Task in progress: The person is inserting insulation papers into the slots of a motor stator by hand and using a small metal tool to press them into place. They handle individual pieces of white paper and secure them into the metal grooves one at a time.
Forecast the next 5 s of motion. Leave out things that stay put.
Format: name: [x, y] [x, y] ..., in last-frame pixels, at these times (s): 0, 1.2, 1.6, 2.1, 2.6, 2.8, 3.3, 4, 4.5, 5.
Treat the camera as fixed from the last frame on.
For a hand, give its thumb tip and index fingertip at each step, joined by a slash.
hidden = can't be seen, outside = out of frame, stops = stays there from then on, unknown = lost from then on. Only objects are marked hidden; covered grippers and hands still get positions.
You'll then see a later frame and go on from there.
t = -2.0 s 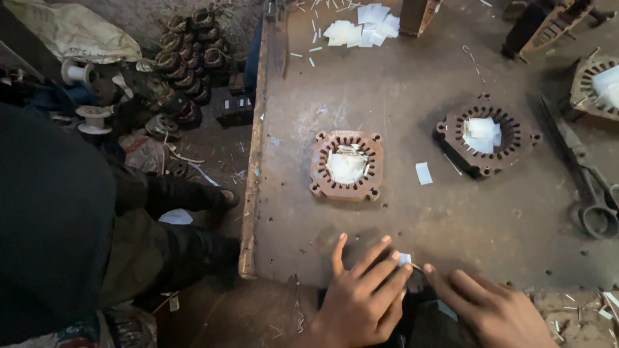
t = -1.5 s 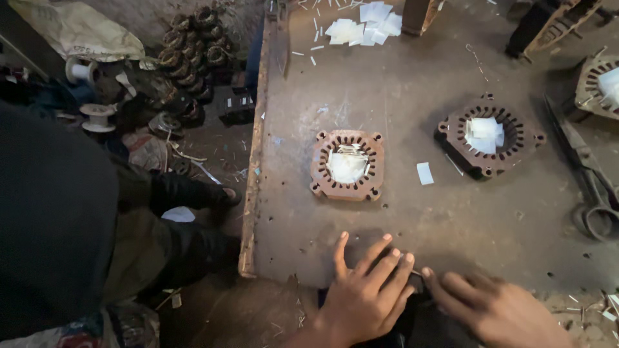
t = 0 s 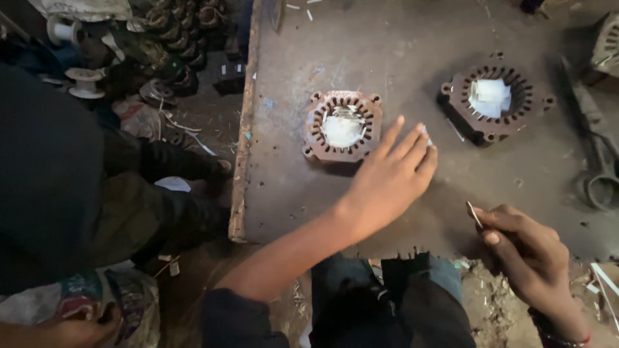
thin metal tool: [475, 216] [415, 241] [415, 246] [433, 253] [412, 238] [413, 238] [458, 228] [492, 230] [513, 224] [520, 224]
white insulation paper piece: [427, 137] [402, 227] [399, 224] [406, 231] [399, 231] [399, 230] [395, 251] hidden hidden hidden
left hand: [416, 172]/[429, 146] [397, 252]/[403, 236] [404, 249]/[409, 227] [395, 245]/[405, 227] [393, 260]/[402, 241] [390, 256]/[398, 238] [392, 256]/[399, 246] [336, 148]/[345, 130] [479, 110]/[491, 103] [487, 97]/[498, 93]
right hand: [488, 235]/[475, 213] [467, 286]/[425, 235] [467, 286]/[428, 247] [477, 295]/[448, 253] [459, 284]/[422, 236] [459, 283]/[426, 237] [476, 254]/[462, 232] [499, 237]/[496, 222] [516, 242]/[516, 225] [520, 242]/[521, 222]

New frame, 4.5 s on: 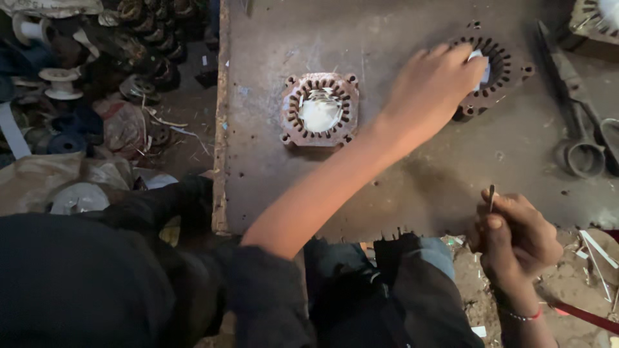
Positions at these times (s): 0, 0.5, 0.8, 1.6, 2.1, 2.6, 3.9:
thin metal tool: [491, 198] [498, 198] [499, 198] [499, 200] [417, 213] [398, 206] [396, 218]
left hand: [455, 86]/[467, 77] [465, 71]/[476, 66] [466, 70]/[479, 64] [403, 183]/[410, 167] [383, 240]/[392, 211] [382, 236]/[384, 210] [383, 240]/[382, 219]
right hand: [494, 216]/[494, 199] [498, 215]/[499, 196] [498, 213]/[500, 197] [499, 214]/[495, 197] [457, 238]/[436, 209] [436, 252]/[406, 207] [439, 261]/[404, 216]

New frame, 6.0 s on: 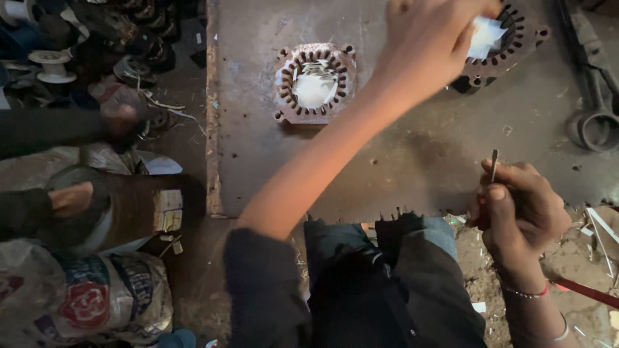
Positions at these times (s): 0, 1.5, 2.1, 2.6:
thin metal tool: [493, 165] [404, 207] [405, 199] [394, 205]
left hand: [473, 27]/[491, 15] [390, 216]/[389, 190] [371, 218]/[383, 200] [373, 223]/[381, 206]
right hand: [496, 182]/[492, 170] [459, 239]/[419, 200] [451, 234]/[420, 202] [448, 245]/[404, 201]

